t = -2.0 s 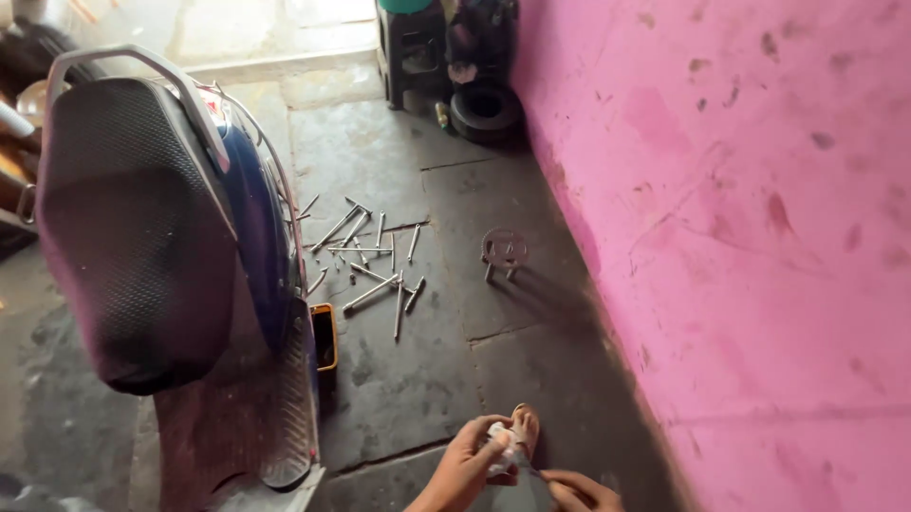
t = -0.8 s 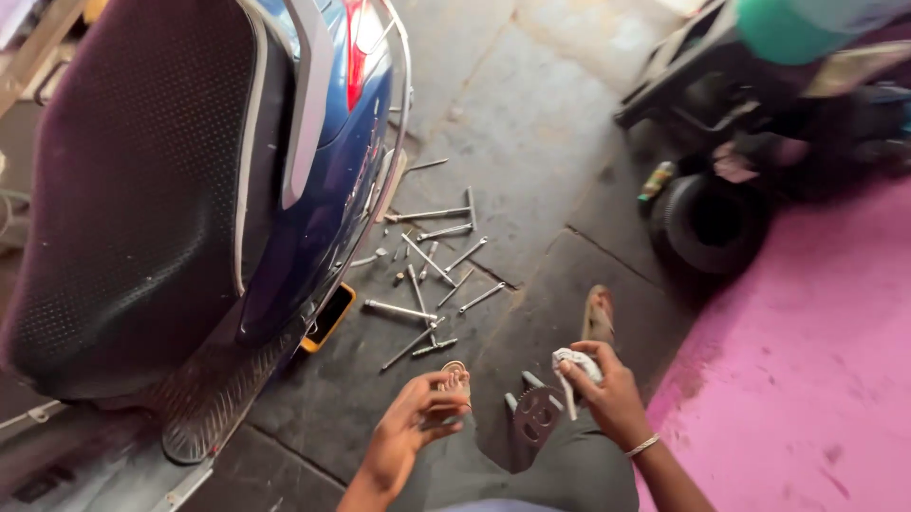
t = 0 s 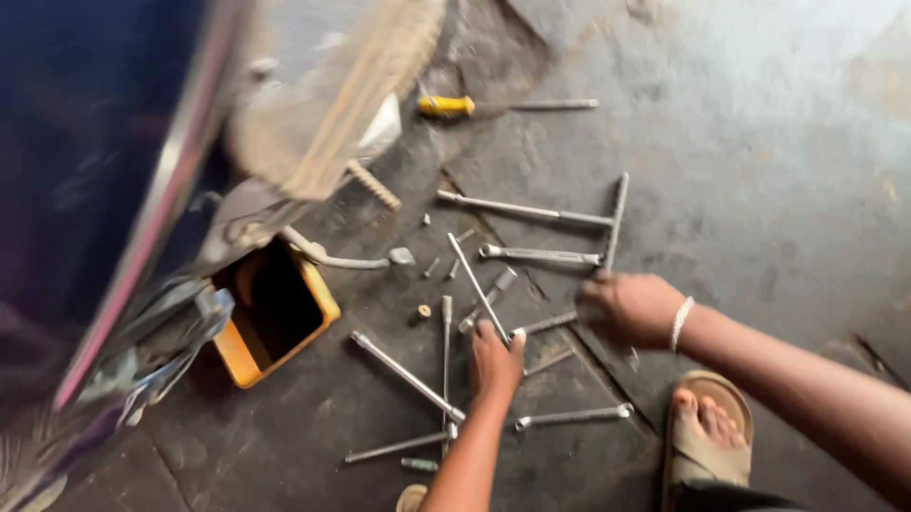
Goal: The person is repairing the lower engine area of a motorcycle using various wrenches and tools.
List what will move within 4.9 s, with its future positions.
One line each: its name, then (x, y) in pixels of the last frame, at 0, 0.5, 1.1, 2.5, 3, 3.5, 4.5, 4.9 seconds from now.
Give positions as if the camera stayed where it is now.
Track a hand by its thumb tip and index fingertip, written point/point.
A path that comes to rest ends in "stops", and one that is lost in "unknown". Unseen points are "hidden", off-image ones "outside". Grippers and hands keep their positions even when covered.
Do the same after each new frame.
steel T-handle socket wrench: (485, 302) (479, 309) (510, 320) (503, 244) (486, 265) (463, 295) (493, 180) (515, 194)
white cloth rag: (605, 316) (600, 324) (622, 359) stops
left hand: (519, 333)/(493, 329) (506, 359)/(497, 365) (520, 333)/(514, 346) (450, 176)/(444, 169) (430, 247)/(431, 247) (593, 295)/(579, 295) (464, 347)/(466, 346) (444, 253)/(441, 259)
right hand: (594, 330)/(580, 313) (597, 348)/(597, 323) (578, 344)/(568, 323) (557, 257)/(537, 247) (551, 247)/(533, 245) (507, 319)/(483, 326) (511, 219)/(503, 220) (535, 221)/(522, 221)

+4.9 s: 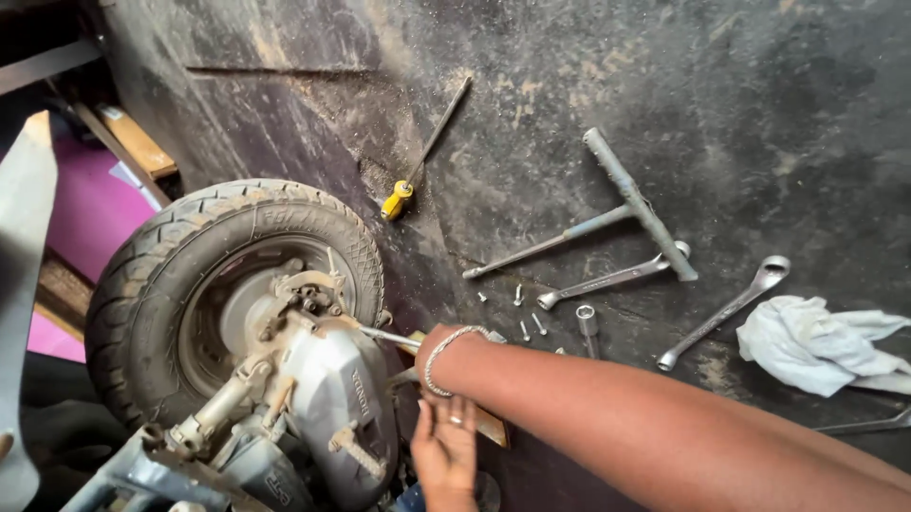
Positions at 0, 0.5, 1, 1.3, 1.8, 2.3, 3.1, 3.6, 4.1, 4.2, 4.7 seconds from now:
steel T-handle socket wrench: (417, 344) (469, 389) (462, 400) (466, 409) (470, 409) (525, 402) (562, 424) (471, 407) (470, 388) (462, 395) (450, 388)
left hand: (423, 402)/(438, 384) (391, 368)/(390, 346) (390, 353)/(377, 332) (388, 351)/(376, 334) (385, 350)/(374, 336) (372, 344)/(373, 331) (364, 329)/(373, 310) (376, 345)/(382, 316) (380, 342)/(375, 319) (382, 341)/(374, 317) (380, 347)/(368, 323)
right hand: (442, 381)/(447, 360) (484, 407)/(479, 393) (463, 426)/(480, 415) (463, 440)/(478, 427) (454, 437)/(475, 427) (545, 436)/(554, 430) outside/(578, 419) (493, 461)/(477, 419) (524, 460)/(468, 398) (522, 467)/(473, 415) (482, 428)/(502, 407)

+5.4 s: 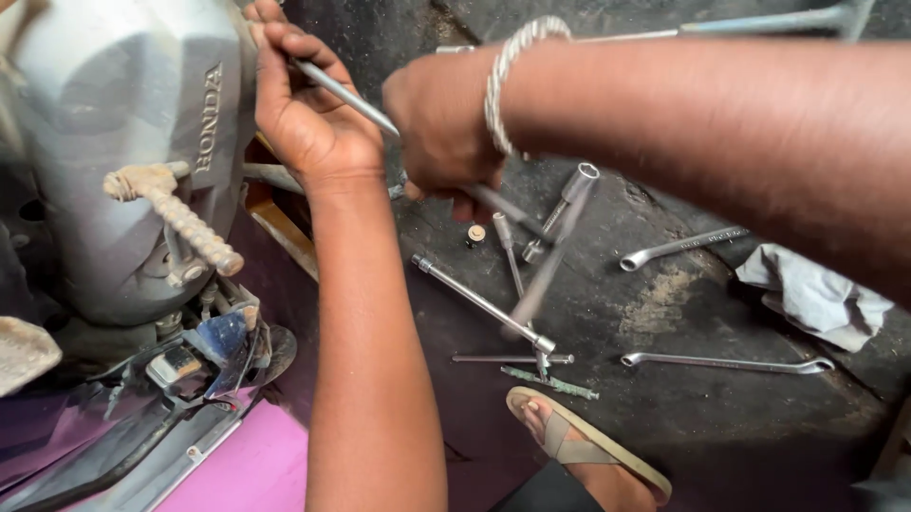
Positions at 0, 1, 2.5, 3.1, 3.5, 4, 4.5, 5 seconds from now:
steel T-handle socket wrench: (434, 159) (693, 290) (724, 264) (556, 343) (158, 432) (226, 318) (239, 304) (195, 309)
left hand: (260, 35)/outside (273, 221)/(282, 203) (263, 243)/(263, 223) (260, 217)/(263, 201) (245, 211)/(287, 197) (169, 288)/(220, 224) (115, 368)/(120, 338) (466, 493)/(388, 450)
right hand: (412, 190)/(451, 198) (684, 326)/(691, 317) (812, 377)/(733, 236) outside/(537, 299) outside/(238, 421) (218, 461)/(180, 332) (297, 320)/(267, 354) (340, 320)/(340, 308)

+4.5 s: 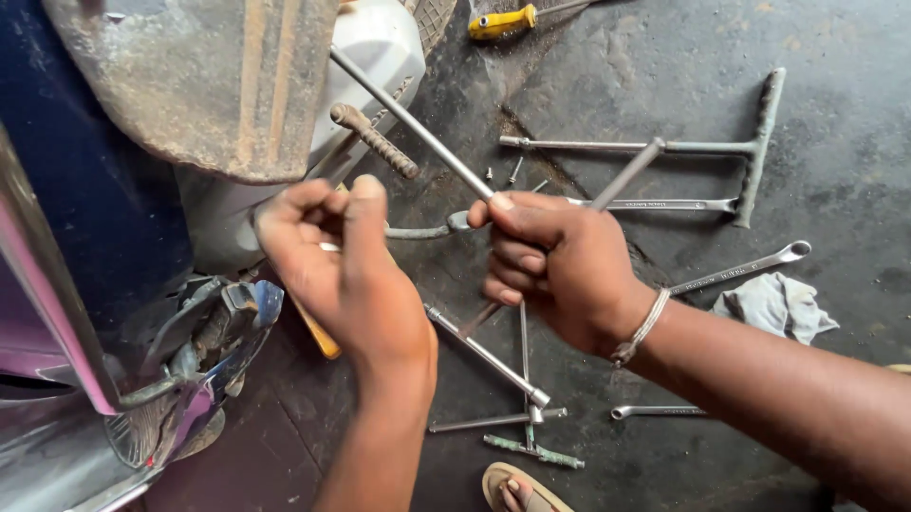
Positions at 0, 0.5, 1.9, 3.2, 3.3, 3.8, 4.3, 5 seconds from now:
steel T-handle socket wrench: (470, 178) (438, 175) (375, 268) (371, 238) (381, 231) (380, 231) (363, 308) (358, 255)
left hand: (378, 190)/(352, 190) (685, 195)/(602, 226) (374, 273)/(401, 278) (380, 286)/(403, 279) (380, 286)/(406, 280) (383, 280)/(406, 262) (355, 274)/(396, 257) (329, 236)/(371, 214)
right hand: (498, 199)/(465, 219) (478, 240)/(466, 243) (378, 300)/(414, 266) (370, 245)/(387, 241) (383, 240)/(397, 232) (378, 239)/(393, 228) (349, 304)/(373, 312) (355, 286)/(378, 289)

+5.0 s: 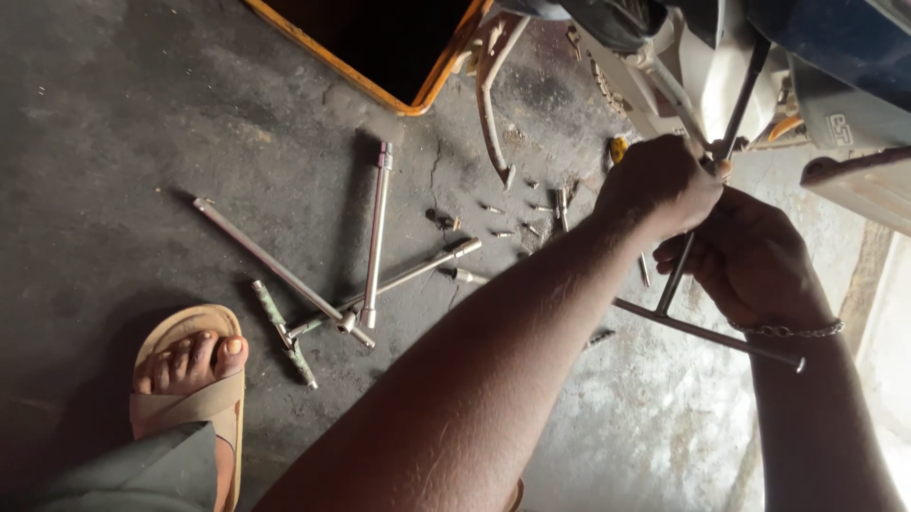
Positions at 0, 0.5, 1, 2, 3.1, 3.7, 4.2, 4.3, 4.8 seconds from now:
steel T-handle socket wrench: (707, 192) (724, 202) (724, 211) (746, 213) (747, 209) (675, 200) (754, 235) (736, 195) (778, 202)
left hand: (728, 161)/(696, 178) (729, 172)/(716, 184) outside/(789, 373) (851, 362)/(819, 353) (768, 219)/(724, 254) (663, 244)/(645, 239) (760, 247)/(727, 232) (745, 225)/(695, 249) (754, 223)/(743, 250)
right hand: (716, 211)/(681, 216) (707, 290)/(668, 253) (671, 266)/(646, 247) (715, 276)/(705, 266) (834, 293)/(796, 278) (831, 360)/(810, 342) (900, 346)/(856, 341) outside/(899, 388) (862, 338)/(837, 310)

